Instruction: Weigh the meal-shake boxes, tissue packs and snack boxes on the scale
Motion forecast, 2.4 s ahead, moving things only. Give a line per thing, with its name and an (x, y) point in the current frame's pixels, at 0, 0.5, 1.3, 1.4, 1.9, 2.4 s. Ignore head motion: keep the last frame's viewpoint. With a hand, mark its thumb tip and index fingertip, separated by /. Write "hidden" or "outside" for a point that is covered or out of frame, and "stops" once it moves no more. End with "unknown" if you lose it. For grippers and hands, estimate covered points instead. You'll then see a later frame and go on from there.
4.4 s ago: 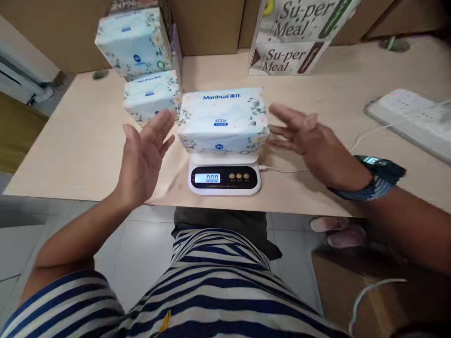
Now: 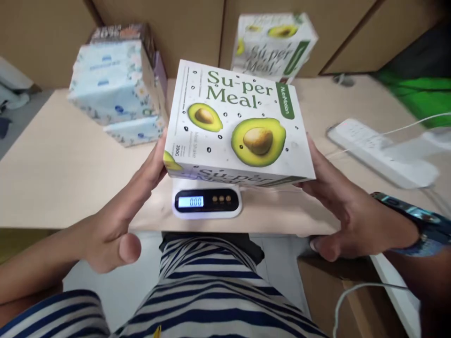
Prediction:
avocado Su-per Meal box: (238, 122) (217, 155) (219, 141) stops
left hand: (136, 215)/(168, 124) (158, 212)/(177, 161) (91, 149)/(115, 118) (98, 146)/(122, 122) (117, 137)/(137, 131) (119, 138)/(137, 133)
right hand: (311, 264)/(305, 132) (259, 228)/(258, 157) (301, 130)/(300, 104) (300, 128)/(300, 107) (307, 124)/(293, 115) (309, 123)/(293, 116)

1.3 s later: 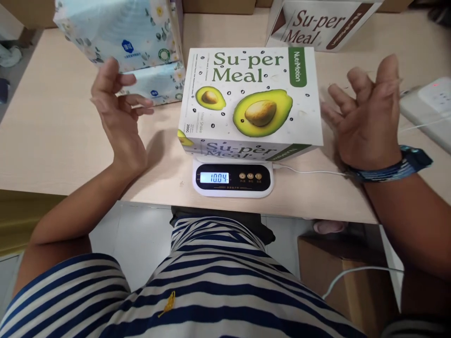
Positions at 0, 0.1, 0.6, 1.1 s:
left hand: (92, 101)/(118, 59) (101, 98)/(127, 69) (124, 87)/(147, 83) (127, 88)/(148, 86)
right hand: (383, 80)/(381, 42) (378, 79)/(376, 49) (386, 74)/(353, 66) (388, 73)/(352, 69)

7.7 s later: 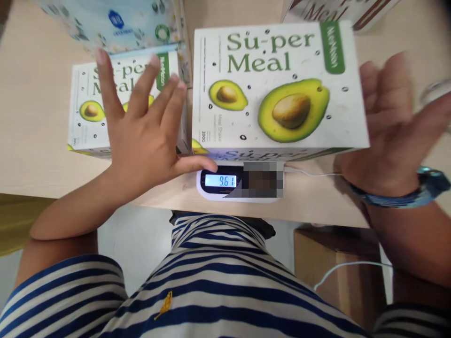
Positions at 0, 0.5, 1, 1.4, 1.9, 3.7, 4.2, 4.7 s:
avocado Su-per Meal box: (276, 92) hidden (71, 70) hidden (90, 81) (76, 61) stops
chocolate Su-per Meal box: (338, 11) (338, 11) (338, 11) (338, 11) (338, 11) outside (333, 25) hidden

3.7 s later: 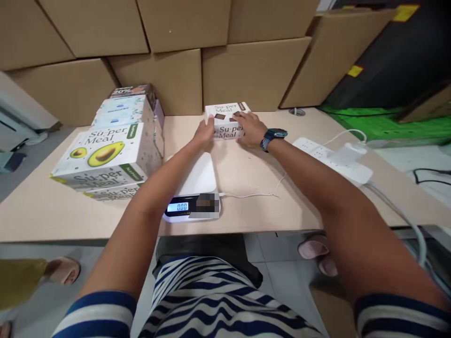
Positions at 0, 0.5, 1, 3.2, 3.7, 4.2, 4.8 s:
chocolate Su-per Meal box: (228, 120) (232, 130) (208, 139) (193, 158) hidden hidden (209, 160)
left hand: (214, 107)/(215, 118) (215, 109)/(221, 116) (171, 143)/(198, 118) (146, 207)/(146, 183) (144, 187)/(162, 195) (131, 193)/(156, 192) (132, 194)/(157, 194)
right hand: (233, 142)/(231, 118) (236, 117)/(231, 121) (234, 156)/(221, 120) (233, 148)/(210, 159) unknown

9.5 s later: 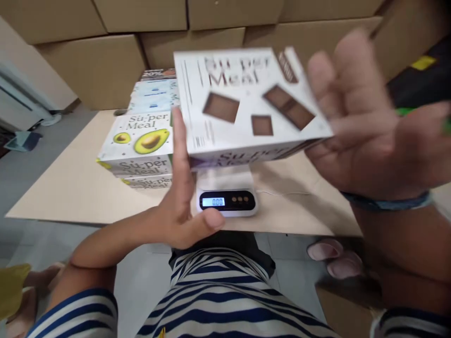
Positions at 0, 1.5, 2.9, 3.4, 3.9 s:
chocolate Su-per Meal box: (248, 105) (242, 154) stops
left hand: (231, 237)/(196, 118) (182, 187)/(191, 178) (186, 183)/(177, 211) (187, 184)/(176, 212) (183, 184)/(190, 189)

